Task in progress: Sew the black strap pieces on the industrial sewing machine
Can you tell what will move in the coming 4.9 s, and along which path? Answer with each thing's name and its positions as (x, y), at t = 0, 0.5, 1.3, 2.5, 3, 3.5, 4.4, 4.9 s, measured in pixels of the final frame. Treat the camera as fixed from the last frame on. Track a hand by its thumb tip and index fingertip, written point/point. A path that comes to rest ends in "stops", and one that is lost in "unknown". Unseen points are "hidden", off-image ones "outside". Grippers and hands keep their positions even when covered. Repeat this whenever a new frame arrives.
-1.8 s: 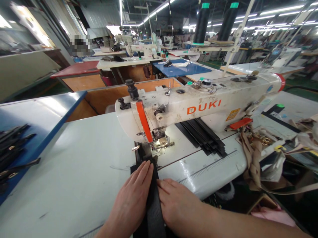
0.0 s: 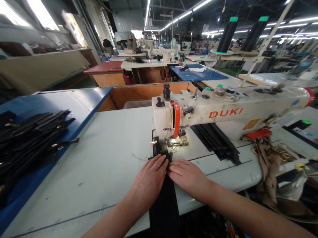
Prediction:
black strap assembly with metal clasp: (164, 193) (166, 177) (168, 174) (167, 168) (167, 169) (166, 169) (166, 168) (163, 149)
left hand: (163, 172)/(168, 162) (166, 159)/(169, 152) (167, 156)/(171, 150) (171, 217)/(183, 204) (173, 214)/(183, 204) (171, 216)/(182, 202) (171, 213)/(180, 202) (168, 177)/(174, 171)
right hand: (170, 176)/(169, 176) (171, 163)/(171, 164) (171, 159)/(170, 160) (192, 197)/(183, 193) (192, 198)/(183, 192) (192, 206)/(183, 203) (188, 205)/(183, 203) (177, 172)/(177, 173)

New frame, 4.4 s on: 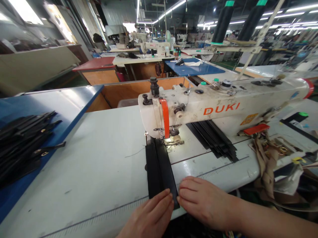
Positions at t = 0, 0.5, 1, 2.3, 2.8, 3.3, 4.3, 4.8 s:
black strap assembly with metal clasp: (160, 169) (157, 149) (152, 140) (110, 206) (134, 179) (134, 174) hidden hidden
left hand: (165, 218)/(175, 205) (162, 180)/(169, 173) (159, 153)/(164, 149) (135, 192)/(134, 180) (136, 146)/(136, 147) (134, 169)/(137, 153) unknown
right hand: (183, 208)/(178, 206) (172, 173)/(173, 174) (168, 152)/(168, 154) (168, 165)/(166, 169) (142, 206)/(134, 189) (143, 195)/(139, 182) (229, 137)/(225, 135) (226, 133)/(224, 133)

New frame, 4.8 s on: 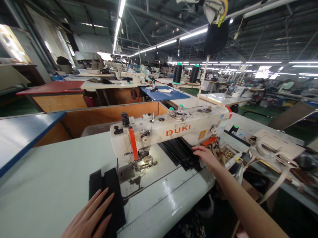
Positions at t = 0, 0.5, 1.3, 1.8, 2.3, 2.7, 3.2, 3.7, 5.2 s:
black strap assembly with metal clasp: hidden (108, 201) (90, 221) (90, 221) (85, 235) (93, 227) (92, 231) outside (121, 229)
plain black strap strip: hidden (188, 151) (158, 181) (103, 236) outside (100, 224) (101, 225) outside (112, 237)

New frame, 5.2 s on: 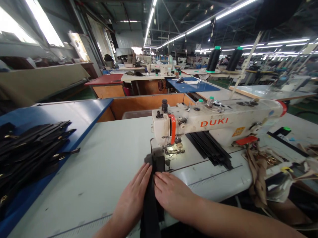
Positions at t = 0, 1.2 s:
plain black strap strip: (151, 197) (164, 197)
left hand: (144, 188)/(152, 168) (155, 180)/(165, 167)
right hand: (155, 194)/(152, 184) (166, 203)/(157, 190)

